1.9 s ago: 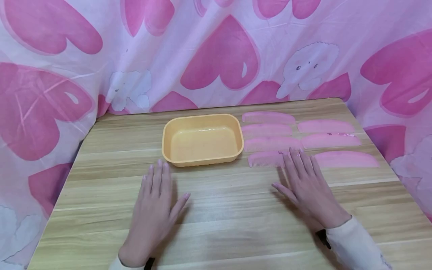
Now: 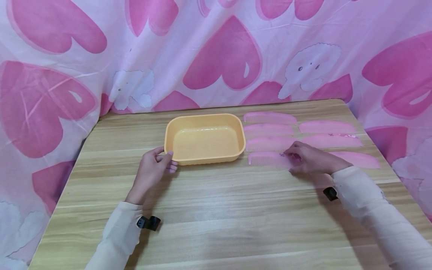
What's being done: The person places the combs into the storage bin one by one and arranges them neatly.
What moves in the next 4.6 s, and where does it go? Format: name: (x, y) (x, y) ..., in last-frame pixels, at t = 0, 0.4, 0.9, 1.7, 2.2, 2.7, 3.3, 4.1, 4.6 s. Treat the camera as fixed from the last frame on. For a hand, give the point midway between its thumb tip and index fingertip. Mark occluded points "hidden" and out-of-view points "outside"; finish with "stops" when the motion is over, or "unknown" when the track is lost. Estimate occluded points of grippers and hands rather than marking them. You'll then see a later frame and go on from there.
pink plastic comb: (277, 159) (277, 160) (276, 146) (245, 126) (219, 127) (206, 135) (204, 144) stops
right hand: (289, 164) (291, 164) (292, 149) (259, 129) (233, 129) (220, 136) (216, 147) (214, 137) (235, 123)

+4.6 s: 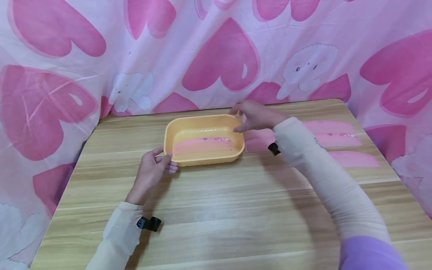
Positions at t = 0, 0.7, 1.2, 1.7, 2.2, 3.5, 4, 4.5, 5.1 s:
pink plastic comb: (261, 144) (261, 144) (261, 144) (273, 144) (273, 146) (271, 124) (242, 117) (214, 122) (203, 137)
right hand: (233, 124) (277, 132) (282, 143) (282, 146) (283, 149) (284, 129) (259, 123) (231, 127) (220, 138)

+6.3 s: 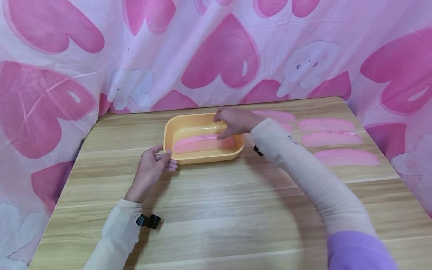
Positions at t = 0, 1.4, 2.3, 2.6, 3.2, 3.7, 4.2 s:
pink plastic comb: (286, 128) (286, 128) (268, 131) (267, 133) (269, 121) (253, 114) (224, 120)
right hand: (217, 131) (270, 125) (274, 136) (274, 136) (279, 126) (265, 118) (237, 124)

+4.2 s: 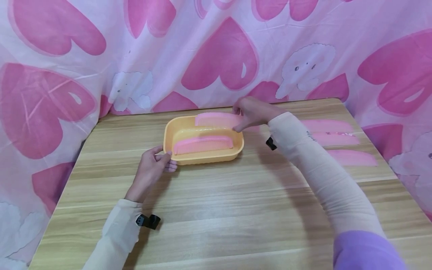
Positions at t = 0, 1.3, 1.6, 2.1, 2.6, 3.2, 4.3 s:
pink plastic comb: (223, 120) (204, 143) stops
right hand: (237, 125) (212, 145) (211, 145) (216, 129) (238, 116) (264, 114) (276, 118)

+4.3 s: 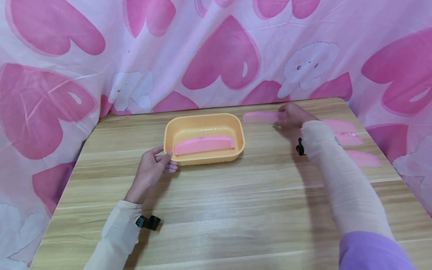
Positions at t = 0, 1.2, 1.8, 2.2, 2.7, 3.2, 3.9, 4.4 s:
pink plastic comb: (269, 117) (269, 121) (267, 121) (264, 115) (251, 111) (230, 115) (210, 124) (205, 132)
right hand: (278, 117) (280, 126) (279, 130) (276, 123) (264, 118) (245, 122) (227, 128) (220, 134)

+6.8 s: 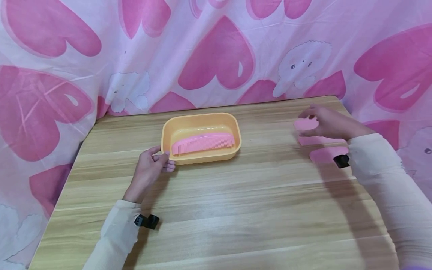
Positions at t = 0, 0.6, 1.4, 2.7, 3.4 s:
pink plastic comb: (331, 154) (331, 154) (341, 155) (310, 134) (269, 119)
right hand: (302, 127) (337, 142) (347, 157) (318, 136) (278, 122)

